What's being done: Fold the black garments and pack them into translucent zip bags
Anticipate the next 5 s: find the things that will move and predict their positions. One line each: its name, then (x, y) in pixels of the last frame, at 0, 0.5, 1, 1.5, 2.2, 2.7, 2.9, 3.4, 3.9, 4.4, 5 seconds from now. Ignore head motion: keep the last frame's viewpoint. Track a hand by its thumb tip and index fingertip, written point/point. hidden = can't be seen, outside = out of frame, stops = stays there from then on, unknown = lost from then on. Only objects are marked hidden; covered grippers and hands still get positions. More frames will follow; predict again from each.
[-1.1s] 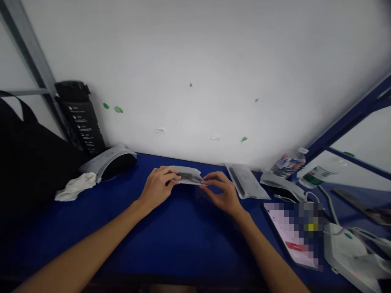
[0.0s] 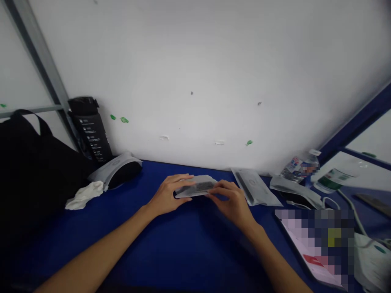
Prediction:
translucent zip bag: (195, 186) (205, 194) (199, 192) (197, 190) (196, 193) (203, 202) (200, 191) (254, 161) (255, 184) (255, 188) (255, 188)
black garment: hidden hidden hidden (200, 198) (202, 206) (181, 174) (167, 169) (168, 171) (180, 180) (196, 188) (185, 193)
left hand: (191, 199)/(196, 184) (197, 206)/(200, 200) (189, 196)/(197, 192) (191, 199)/(197, 194) (197, 205)/(200, 201) (171, 172)/(170, 170) (158, 164)/(159, 169) (159, 166)/(158, 173) (175, 170)/(175, 174) (190, 182)/(183, 188) (153, 181)/(167, 168)
right hand: (208, 191)/(208, 193) (189, 207)/(188, 208) (194, 200)/(194, 192) (208, 188)/(204, 188) (207, 187)/(198, 179) (201, 197)/(201, 179) (199, 223)/(195, 188) (270, 174)/(266, 160) (233, 179)/(233, 177) (202, 191)/(211, 173) (214, 197)/(207, 192)

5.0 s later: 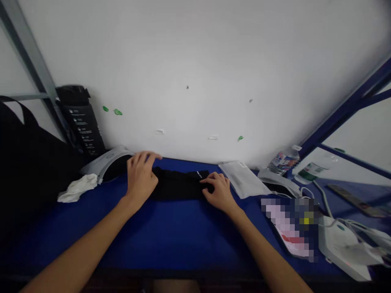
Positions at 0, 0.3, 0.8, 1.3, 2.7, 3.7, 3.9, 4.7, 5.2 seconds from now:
black garment: (180, 185) (184, 187) (183, 199) (182, 198) (184, 201) (177, 189) (185, 191) (188, 191) (196, 194)
left hand: (149, 173)/(163, 161) (173, 175)/(172, 184) (177, 197)/(165, 200) (175, 185)/(176, 177) (175, 186)/(171, 188) (164, 180)/(162, 170) (158, 191)/(158, 168) (168, 182)/(167, 174) (195, 198)/(194, 198)
right hand: (207, 189)/(201, 185) (207, 187)/(206, 188) (200, 197)/(203, 201) (201, 187)/(197, 184) (215, 186)/(205, 184) (210, 194)/(199, 177) (220, 193)/(205, 178) (186, 203)/(177, 193) (208, 189)/(197, 189)

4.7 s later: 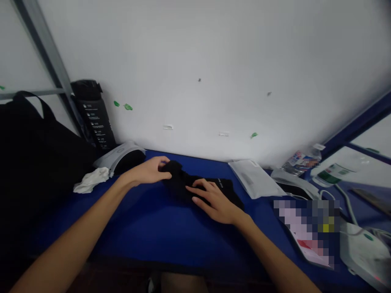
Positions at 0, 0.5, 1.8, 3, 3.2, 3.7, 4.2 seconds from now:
translucent zip bag: (256, 178) (256, 178) (256, 178) (196, 173) (196, 172) (197, 171) (193, 171)
black garment: (195, 187) (204, 191) (193, 186) (202, 213) stops
left hand: (176, 177)/(175, 170) (204, 195)/(202, 195) (190, 182)/(193, 177) (186, 178)/(190, 177) (188, 182)/(189, 179) (181, 176)/(187, 181) (182, 177)/(194, 173)
right hand: (194, 200)/(185, 189) (217, 187)/(206, 186) (201, 200)/(192, 200) (211, 179)/(208, 181) (209, 186)/(207, 183) (213, 179)/(212, 183) (208, 192)/(207, 182)

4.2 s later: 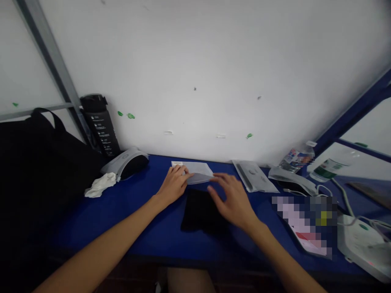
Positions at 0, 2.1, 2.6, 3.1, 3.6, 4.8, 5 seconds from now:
translucent zip bag: (194, 172) (197, 172) (197, 170) (202, 173) (194, 170) (197, 175) (197, 175)
black garment: (203, 211) (188, 181) (184, 178) (196, 176) (193, 172) (197, 176) (197, 175)
left hand: (184, 177)/(195, 173) (180, 182)/(201, 175) (184, 181)/(195, 176) (180, 179)/(188, 177) (176, 179)/(184, 178) (186, 184)/(188, 175) (188, 182)/(188, 174)
right hand: (209, 190)/(207, 181) (193, 180)/(189, 174) (191, 179)/(188, 174) (201, 183)/(190, 176) (206, 181)/(201, 182) (190, 189)/(189, 189) (191, 186)/(192, 191)

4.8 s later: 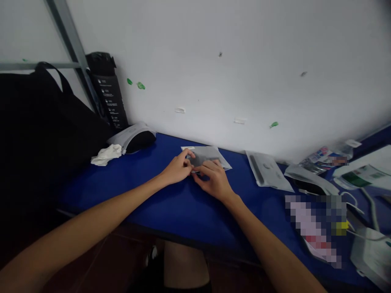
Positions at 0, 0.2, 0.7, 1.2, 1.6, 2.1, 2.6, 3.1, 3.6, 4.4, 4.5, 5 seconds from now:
translucent zip bag: (205, 158) (206, 157) (201, 156) (202, 162) (220, 152) (272, 165) (257, 167) stops
black garment: (203, 160) (204, 160) (201, 156) (203, 165) (219, 154) hidden hidden hidden hidden hidden hidden hidden
translucent zip bag: (268, 171) (268, 171) (268, 171) (268, 171) (268, 171) (272, 172) (278, 172) (200, 157) (200, 158) (204, 157) (204, 157) (208, 155)
left hand: (191, 167)/(195, 159) (193, 166)/(195, 157) (179, 154)/(178, 144) (184, 153)/(182, 148) (187, 154)/(186, 150) (187, 157)/(188, 155) (187, 158)/(190, 158) (187, 160)/(194, 157) (185, 160)/(193, 161) (198, 167)/(201, 168) (194, 163)/(196, 164) (186, 155)/(186, 155)
right hand: (195, 172)/(194, 172) (196, 169)/(196, 174) (223, 172)/(226, 173) (211, 181)/(213, 166) (226, 163)/(224, 146) (252, 169)/(256, 157) (261, 169)/(257, 167) (208, 165)/(205, 164) (211, 166)/(208, 169) (208, 166)/(206, 170) (210, 165)/(209, 169) (214, 163)/(215, 165)

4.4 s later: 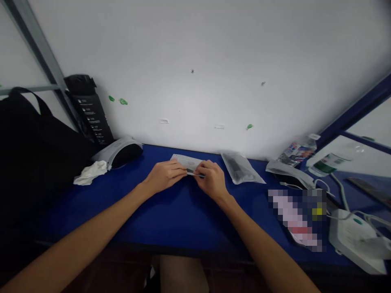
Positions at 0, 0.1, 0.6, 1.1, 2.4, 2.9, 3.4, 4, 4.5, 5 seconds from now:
translucent zip bag: (188, 164) (189, 164) (192, 162) (190, 164) (188, 172) (230, 206) (247, 219) stops
black garment: hidden hidden hidden hidden (195, 189) (170, 163) (184, 177) (195, 187) (190, 184) (191, 177)
left hand: (185, 174)/(188, 176) (181, 171)/(184, 172) (173, 164)/(174, 164) (178, 169)/(178, 171) (188, 187)/(192, 183) (172, 151)/(166, 158) (182, 160)/(184, 169) (190, 166)/(181, 171) (179, 172)/(173, 160) (176, 169)/(186, 167)
right hand: (195, 173)/(194, 176) (197, 171)/(196, 175) (200, 169)/(202, 171) (196, 172)/(200, 175) (196, 171)/(192, 156) (221, 206)/(221, 200) (197, 185)/(197, 174) (199, 173)/(198, 158) (201, 178)/(195, 162) (204, 175)/(196, 178)

